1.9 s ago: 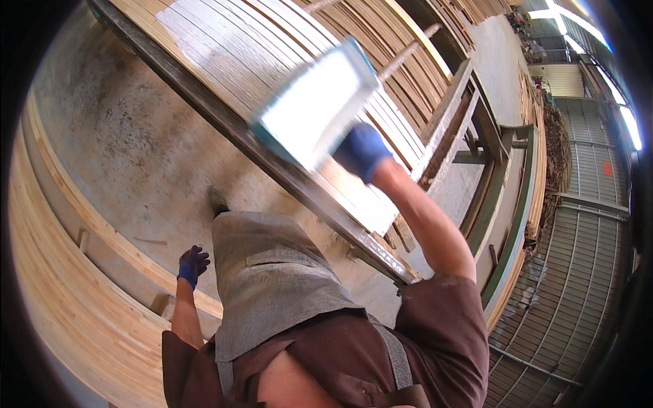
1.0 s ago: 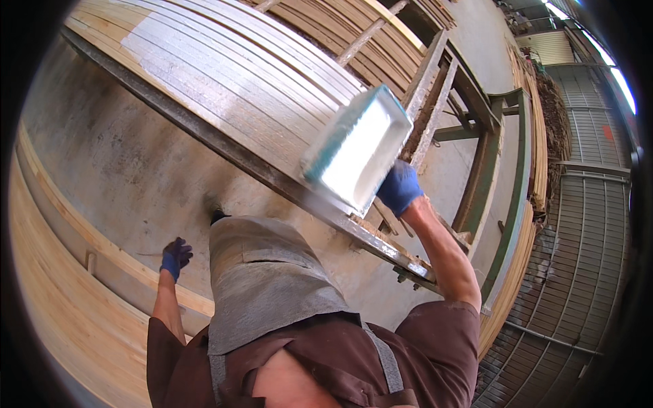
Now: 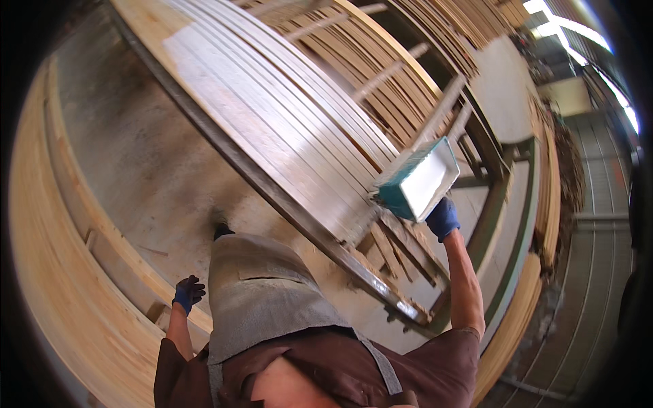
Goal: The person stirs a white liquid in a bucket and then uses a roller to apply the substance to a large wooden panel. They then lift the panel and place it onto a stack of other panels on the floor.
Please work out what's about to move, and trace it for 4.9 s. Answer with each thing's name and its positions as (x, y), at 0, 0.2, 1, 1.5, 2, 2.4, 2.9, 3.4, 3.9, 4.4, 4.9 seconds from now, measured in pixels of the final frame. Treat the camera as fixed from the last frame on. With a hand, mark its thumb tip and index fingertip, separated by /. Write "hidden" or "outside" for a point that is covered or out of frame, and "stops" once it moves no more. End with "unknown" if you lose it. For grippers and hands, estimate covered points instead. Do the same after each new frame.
teal glue roller with hopper: (418, 182) (405, 149) (244, 77) outside (168, 17) (248, 63) outside outside outside hidden hidden
left hand: (192, 273)/(198, 278) (186, 264)/(192, 269) (136, 232)/(143, 236) (98, 134)/(103, 137) (106, 24)/(108, 13) (116, 10)/outside (116, 8)/outside outside unknown
right hand: (422, 210)/(424, 201) (404, 173)/(404, 164) (246, 98)/(254, 99) outside (159, 27)/(166, 29) (226, 74)/(243, 77) (169, 2)/outside outside outside unknown

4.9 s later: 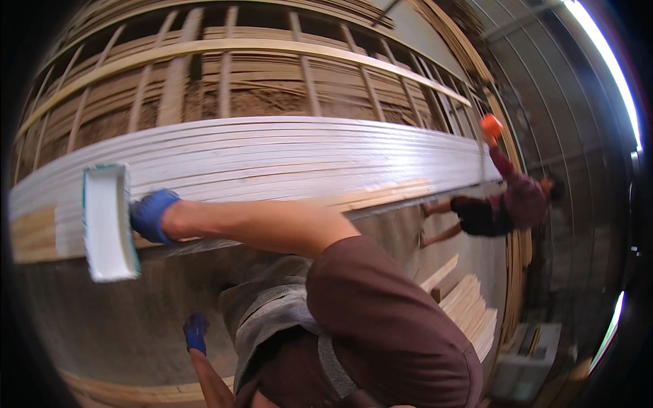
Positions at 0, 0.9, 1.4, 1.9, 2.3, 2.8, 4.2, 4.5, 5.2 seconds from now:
teal glue roller with hopper: (110, 222) (463, 183) (446, 175) (437, 169) (482, 169) (460, 161) (108, 151) (33, 183) (39, 207)
left hand: (199, 316)/(201, 315) (256, 281)/(258, 283) (261, 298)/(262, 298) (285, 268)/(283, 264) (339, 278)/(340, 278) (470, 196)/(459, 186) (222, 359)/(229, 357) (125, 345)/(130, 347) unknown
right hand: (147, 228)/(145, 224) (470, 194)/(470, 194) (449, 191)/(446, 188) (449, 177)/(447, 175) (484, 180)/(485, 179) (462, 175)/(459, 170) (127, 158)/(127, 158) (40, 186)/(43, 184) (39, 228)/(41, 220)

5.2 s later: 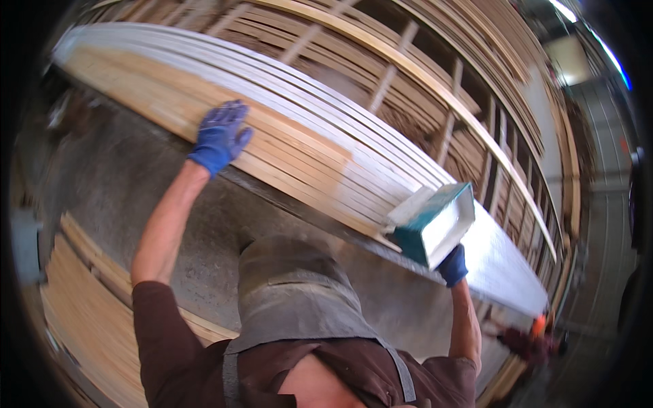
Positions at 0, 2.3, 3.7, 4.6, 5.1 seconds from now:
teal glue roller with hopper: (434, 225) (308, 111) (272, 105) (400, 215) (433, 239)
left hand: (247, 128)/(245, 108) (242, 237)/(236, 233) (269, 226)/(267, 224) (345, 246)/(340, 245) (368, 278)/(365, 278)
right hand: (434, 249)/(435, 241) (317, 130)/(315, 123) (279, 118)/(274, 114) (407, 225)/(406, 223) (434, 245)/(433, 243)

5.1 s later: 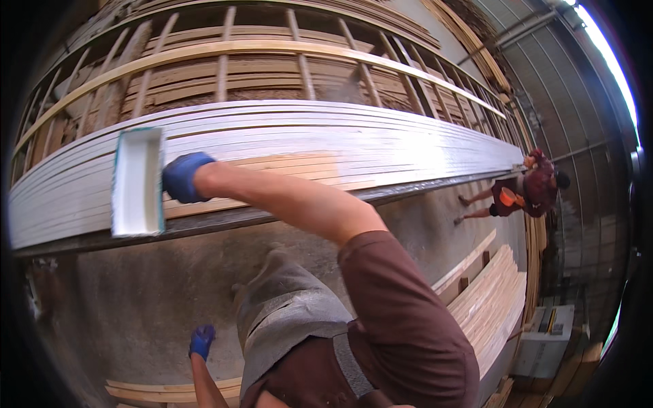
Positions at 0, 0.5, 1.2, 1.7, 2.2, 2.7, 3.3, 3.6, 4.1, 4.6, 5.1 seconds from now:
teal glue roller with hopper: (139, 183) (426, 158) (423, 112) (149, 106) (43, 176) (24, 195) hidden hidden hidden hidden (47, 273)
left hand: (210, 325)/(210, 324) (285, 302)/(288, 302) (285, 329)/(289, 329) (170, 332)/(177, 334) (174, 361)/(181, 359) (89, 340)/(92, 338) (81, 334)/(84, 333) (92, 335)/(97, 336) (71, 318)/(73, 317) (62, 312)/(65, 311) (86, 353)/(90, 353)
right hand: (177, 190)/(177, 187) (434, 170)/(432, 167) (424, 125)/(422, 126) (185, 119)/(193, 117) (51, 180)/(58, 175) (29, 197)/(32, 193) unknown

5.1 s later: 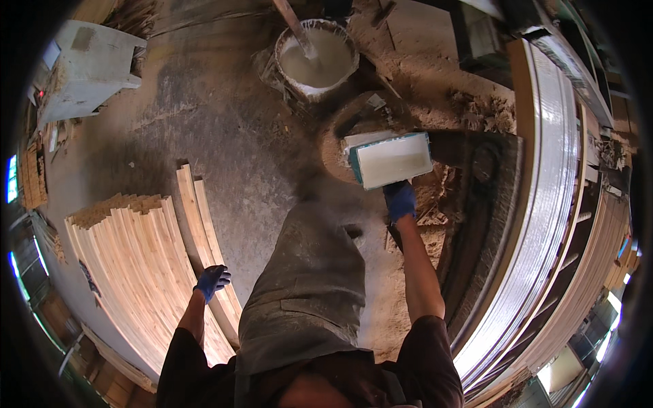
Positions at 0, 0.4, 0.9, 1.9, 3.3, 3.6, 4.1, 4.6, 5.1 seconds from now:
teal glue roller with hopper: (391, 160) (376, 152) (411, 175) hidden hidden hidden hidden hidden hidden
bunch of long glue-coated wooden strips: hidden hidden (543, 270) (533, 307) (554, 294) (555, 290) (540, 295) (547, 284) (559, 266)
left hand: (223, 265)/(228, 269) (234, 247)/(240, 249) (254, 210)/(260, 210) (545, 277)/(567, 265) (575, 250)/(590, 243) (576, 250)/(587, 240) (564, 253)/(574, 240) (558, 250)/(567, 236) (557, 262)/(566, 246)
right hand: (384, 178)/(386, 174) (372, 176)/(375, 175) (403, 248)/(403, 241) (533, 298)/(523, 296) (539, 310)/(538, 301) (548, 306)/(548, 302) (527, 316)/(526, 309) (527, 315)/(524, 309) (535, 301)/(529, 304)

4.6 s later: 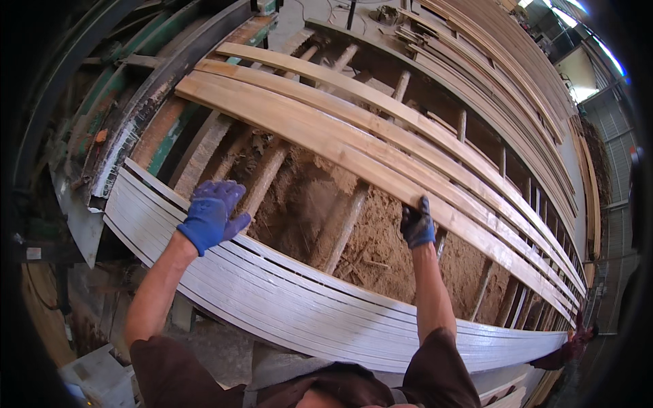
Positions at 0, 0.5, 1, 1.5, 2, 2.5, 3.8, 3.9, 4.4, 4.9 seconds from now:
bunch of long glue-coated wooden strips: (383, 163) (374, 130) (436, 112) stops
bunch of long glue-coated wooden strips: (326, 301) (326, 301) (307, 294) (362, 213) (397, 222) (412, 186) (404, 156) (400, 166) (372, 232) (364, 187)
left hand: (246, 217)/(241, 189) (257, 223)/(251, 193) (264, 299)/(259, 235) (305, 194)/(317, 150) (301, 191)/(315, 132) (329, 161)/(337, 125) (318, 121)/(336, 126) (315, 134)/(329, 139) (287, 216)/(298, 226) (316, 191)/(322, 203)
right hand: (424, 198)/(416, 200) (422, 171)/(419, 183) (369, 291)/(358, 294) (420, 193)/(420, 194) (412, 249)/(395, 260) (415, 198)/(403, 198) (435, 194)/(428, 186) (427, 205)/(419, 198) (399, 274)/(380, 274) (403, 245)/(409, 245)

